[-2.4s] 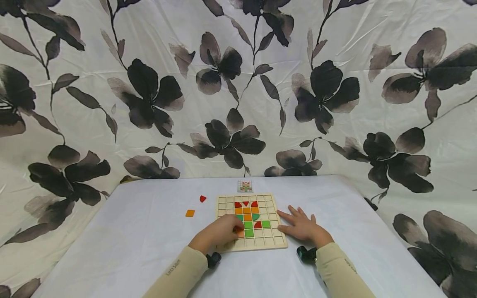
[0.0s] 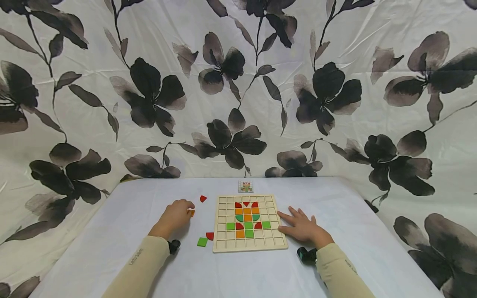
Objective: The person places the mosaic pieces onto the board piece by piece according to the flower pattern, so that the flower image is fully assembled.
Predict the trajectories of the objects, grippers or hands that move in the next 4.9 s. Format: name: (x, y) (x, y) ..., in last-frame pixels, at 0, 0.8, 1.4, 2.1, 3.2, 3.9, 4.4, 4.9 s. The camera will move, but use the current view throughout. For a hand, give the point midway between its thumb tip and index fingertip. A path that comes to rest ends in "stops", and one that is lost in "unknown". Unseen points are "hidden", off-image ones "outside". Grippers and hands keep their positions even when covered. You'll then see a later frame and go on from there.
orange square tile: (191, 213) (191, 214) (198, 215) (220, 214) (251, 228) (260, 233) stops
left hand: (187, 211) (185, 214) (194, 215) (216, 214) (247, 227) (255, 231) stops

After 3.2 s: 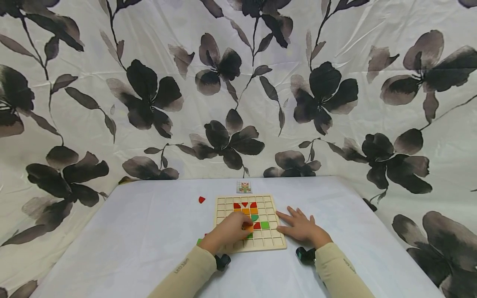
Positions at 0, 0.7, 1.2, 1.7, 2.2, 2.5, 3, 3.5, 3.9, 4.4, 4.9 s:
orange square tile: (250, 228) (258, 233) stops
red quarter-circle tile: (209, 237) (209, 237) (209, 237) (209, 237) (209, 237) (209, 237) (208, 236) (210, 235) (219, 234) (229, 235) (231, 236)
left hand: (245, 228) (253, 231) (254, 234) (251, 232) (227, 223) (210, 226) (205, 236) (205, 231) (214, 229) (223, 231) (224, 235)

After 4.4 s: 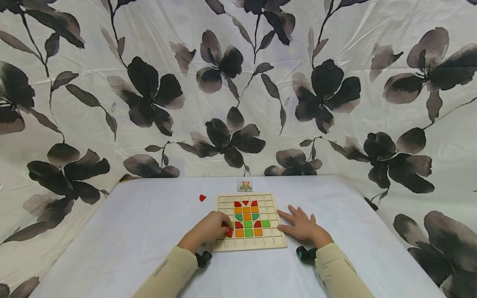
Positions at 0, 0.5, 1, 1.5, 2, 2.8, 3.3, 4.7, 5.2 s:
red quarter-circle tile: (202, 198) (202, 198) (202, 198) (202, 198) (202, 198) (208, 199) (228, 201) (268, 226) (267, 228)
left hand: (224, 229) (225, 233) (225, 232) (208, 204) (195, 196) (202, 195) (223, 197) (264, 227) (264, 230)

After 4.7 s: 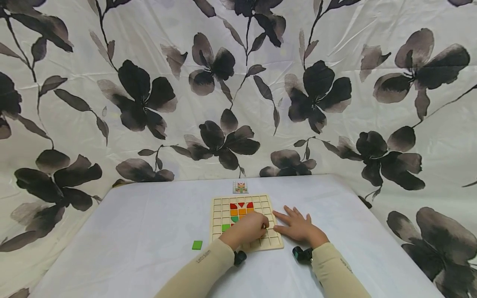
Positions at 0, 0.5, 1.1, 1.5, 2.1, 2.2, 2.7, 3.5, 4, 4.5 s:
green square tile: (197, 245) (197, 245) (197, 245) (197, 245) (197, 245) (197, 245) (197, 243) (229, 238) (243, 240) (246, 243)
left hand: (260, 229) (260, 232) (255, 228) (229, 220) (193, 239) (192, 242) (192, 244) (224, 238) (237, 242) (240, 244)

